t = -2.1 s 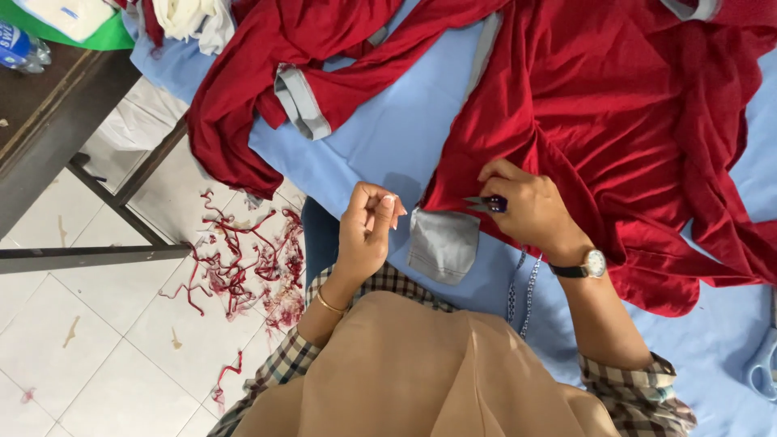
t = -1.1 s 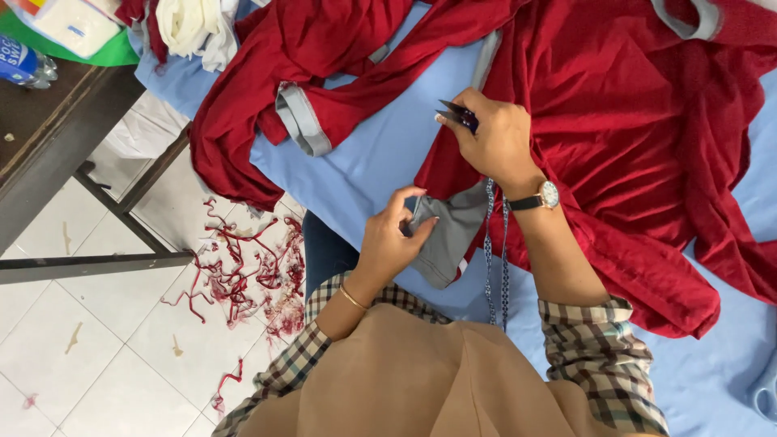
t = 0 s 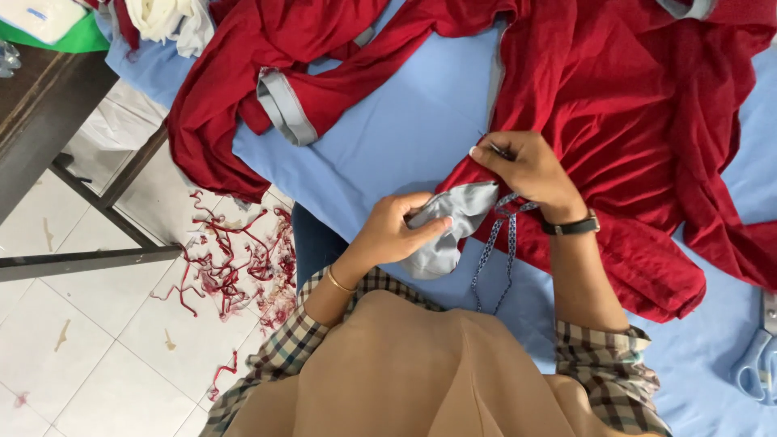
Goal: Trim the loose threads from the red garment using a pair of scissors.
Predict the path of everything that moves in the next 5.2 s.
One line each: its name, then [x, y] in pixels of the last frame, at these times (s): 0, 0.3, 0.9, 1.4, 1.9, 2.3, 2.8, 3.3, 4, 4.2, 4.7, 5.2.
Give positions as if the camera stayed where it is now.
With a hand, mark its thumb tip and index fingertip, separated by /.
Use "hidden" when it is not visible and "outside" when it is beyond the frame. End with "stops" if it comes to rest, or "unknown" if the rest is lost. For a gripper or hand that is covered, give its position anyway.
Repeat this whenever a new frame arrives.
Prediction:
dark thread snips with patterned lanyard: [498, 149] [495, 152] [541, 173] [492, 218] [460, 264] [491, 205] [514, 183] [503, 186] [508, 213] [418, 293] [503, 192] [501, 193]
left hand: [441, 220]/[434, 224] [439, 207]/[435, 183] [440, 208]/[448, 178] [449, 211]/[450, 181] [426, 199]/[432, 187] [446, 192]/[451, 170] [455, 206]/[448, 154] [453, 221]/[442, 153] [433, 180]/[437, 189] [420, 183]/[416, 172] [448, 207]/[455, 167] [450, 224]/[454, 162]
right hand: [474, 150]/[474, 162] [477, 156]/[479, 170] [505, 166]/[511, 161] [480, 200]/[477, 201] [443, 253]/[438, 250] [467, 197]/[478, 185] [473, 183]/[488, 142] [466, 182]/[472, 175] [472, 207]/[469, 212] [397, 301]/[398, 298] [480, 175]/[473, 215] [476, 186]/[467, 198]

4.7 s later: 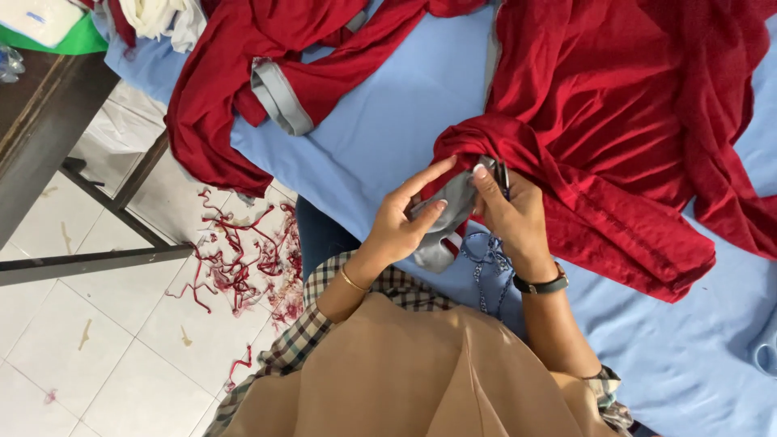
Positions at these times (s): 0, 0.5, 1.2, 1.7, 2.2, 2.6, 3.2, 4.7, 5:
red long-sleeved garment with grey trim: [600, 134] [600, 137] [600, 139] [600, 137] [600, 137] [599, 138] [597, 140] [583, 129] [571, 127]
left hand: [445, 198]/[451, 156] [448, 215]/[450, 151] [447, 212]/[443, 171] [461, 196]/[457, 188] [452, 191]/[450, 188] [434, 187]/[437, 193] [458, 192]/[462, 181] [106, 244]/[88, 245] [62, 294]/[3, 337]
right hand: [478, 163]/[472, 205] [475, 175]/[466, 188] [481, 186]/[479, 190] [476, 180]/[470, 187] [483, 175]/[483, 187] [485, 174]/[484, 188] [480, 177]/[476, 190] [478, 176]/[484, 203] [477, 178]/[483, 197]

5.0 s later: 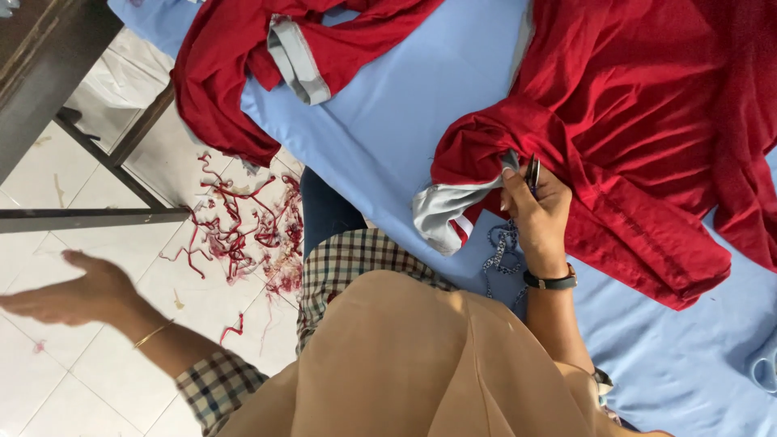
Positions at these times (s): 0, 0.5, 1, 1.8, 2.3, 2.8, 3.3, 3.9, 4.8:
red long-sleeved garment with grey trim: [622, 127] [635, 132] [639, 135] [637, 129] [636, 131] stops
dark thread snips with patterned lanyard: [532, 176] [545, 180] [546, 182] [508, 209] [511, 217] [478, 215] [482, 217] [490, 222] [504, 211]
left hand: [63, 252]/[1, 292] [459, 192]/[465, 178] [448, 198]/[451, 190] [447, 201]/[451, 198] [441, 197]/[445, 201] [447, 202]/[449, 206] [452, 208]/[453, 211] [450, 210]/[453, 214] [443, 194]/[447, 191]
right hand: [510, 172]/[514, 193] [516, 174]/[516, 192] [516, 173]/[515, 200] [476, 201]/[480, 230] [493, 207]/[489, 213] [469, 213]/[484, 214] [470, 216]/[484, 218] [479, 212]/[482, 220] [478, 205]/[479, 215]

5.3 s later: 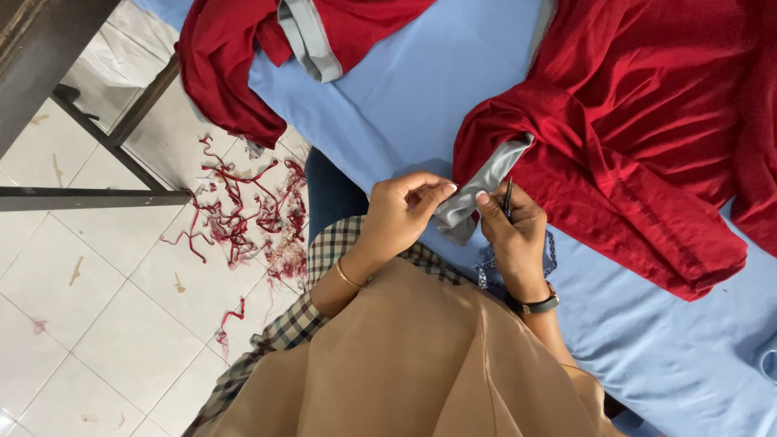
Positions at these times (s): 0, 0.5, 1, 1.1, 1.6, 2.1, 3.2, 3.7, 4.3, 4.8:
dark thread snips with patterned lanyard: [507, 200] [506, 203] [501, 205] [500, 210] [478, 203] [468, 207] [466, 208] [457, 219] [468, 201] [513, 181]
left hand: [448, 185]/[449, 182] [417, 186]/[423, 197] [404, 175]/[411, 191] [408, 180]/[414, 197] [415, 203]/[423, 220] [407, 203]/[417, 217] [407, 206]/[417, 218] [410, 202]/[421, 210] [419, 213]/[429, 223] [322, 201]/[319, 196]
right hand: [481, 194]/[482, 206] [479, 195]/[481, 211] [480, 196]/[484, 215] [478, 196]/[483, 216] [462, 205]/[476, 202] [458, 209]/[471, 205] [460, 211]/[470, 206] [445, 221]/[457, 218] [454, 204]/[469, 202] [490, 184]/[504, 188]

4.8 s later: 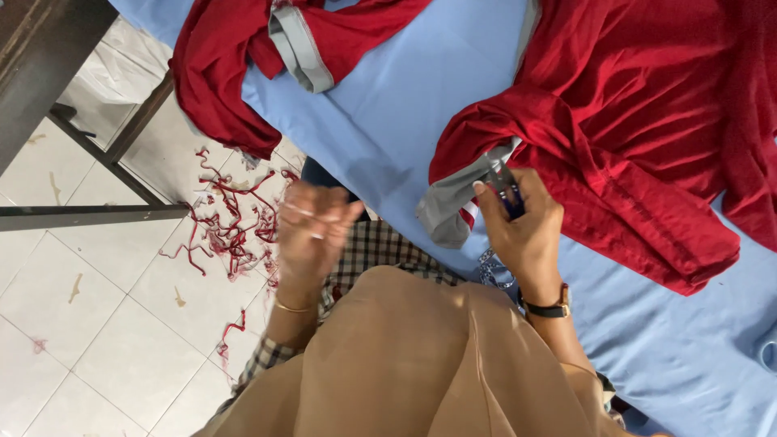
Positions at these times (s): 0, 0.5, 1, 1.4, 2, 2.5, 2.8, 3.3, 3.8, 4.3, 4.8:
red long-sleeved garment with grey trim: [624, 121] [629, 125] [672, 145] [655, 137] [651, 132] [741, 135] [706, 144] [690, 151] [670, 138] [646, 136] [666, 125]
dark thread snips with patterned lanyard: [505, 186] [474, 215] [553, 179] [588, 197] [618, 244] [772, 293] [649, 271] [640, 255] [615, 283] [723, 318] outside
left hand: [317, 212]/[314, 207] [222, 257]/[170, 241] [439, 197]/[443, 202] [486, 214]/[471, 176] [529, 237]/[552, 185] [644, 76]/[595, 120] [625, 62]/[583, 96] [554, 232]/[590, 146] [432, 55]/[442, 40] [406, 111]/[446, 41] [429, 61]/[397, 92]
right hand: [482, 190]/[496, 193] [450, 210]/[464, 215] [526, 171]/[513, 187] [565, 190]/[549, 194] [590, 244]/[584, 235] [737, 286]/[728, 298] [606, 255]/[629, 238] [598, 238]/[614, 230] [574, 268]/[583, 256] [673, 284]/[728, 272] outside

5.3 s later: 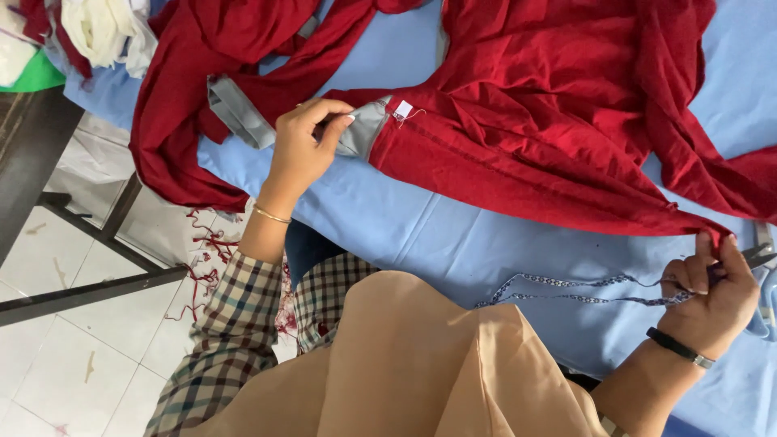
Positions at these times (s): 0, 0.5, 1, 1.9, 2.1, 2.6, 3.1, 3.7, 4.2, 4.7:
red long-sleeved garment with grey trim: [546, 91] [565, 80] [553, 80] [553, 80] [553, 80] [553, 80] [551, 64] [554, 69] [550, 81] [549, 77]
dark thread snips with patterned lanyard: [750, 260] [724, 225] [509, 181] [405, 178] [398, 187] [360, 291] [494, 121] [525, 144] [448, 152] [441, 155]
left hand: [346, 114]/[350, 112] [355, 88]/[358, 73] [414, 173]/[409, 174] [207, 241]/[203, 238] [232, 220]/[232, 213] [316, 133]/[315, 122] [378, 112]/[376, 100] [376, 172]/[383, 155] [407, 152]/[409, 135] [401, 140]/[399, 144]
right hand: [726, 237]/[718, 246] [741, 183]/[738, 182] [494, 167]/[495, 161] [404, 171]/[396, 170] [411, 185]/[394, 181] [368, 291]/[348, 284] [466, 127]/[496, 106] [508, 158]/[524, 149] [432, 141]/[424, 137] [429, 152]/[424, 143]

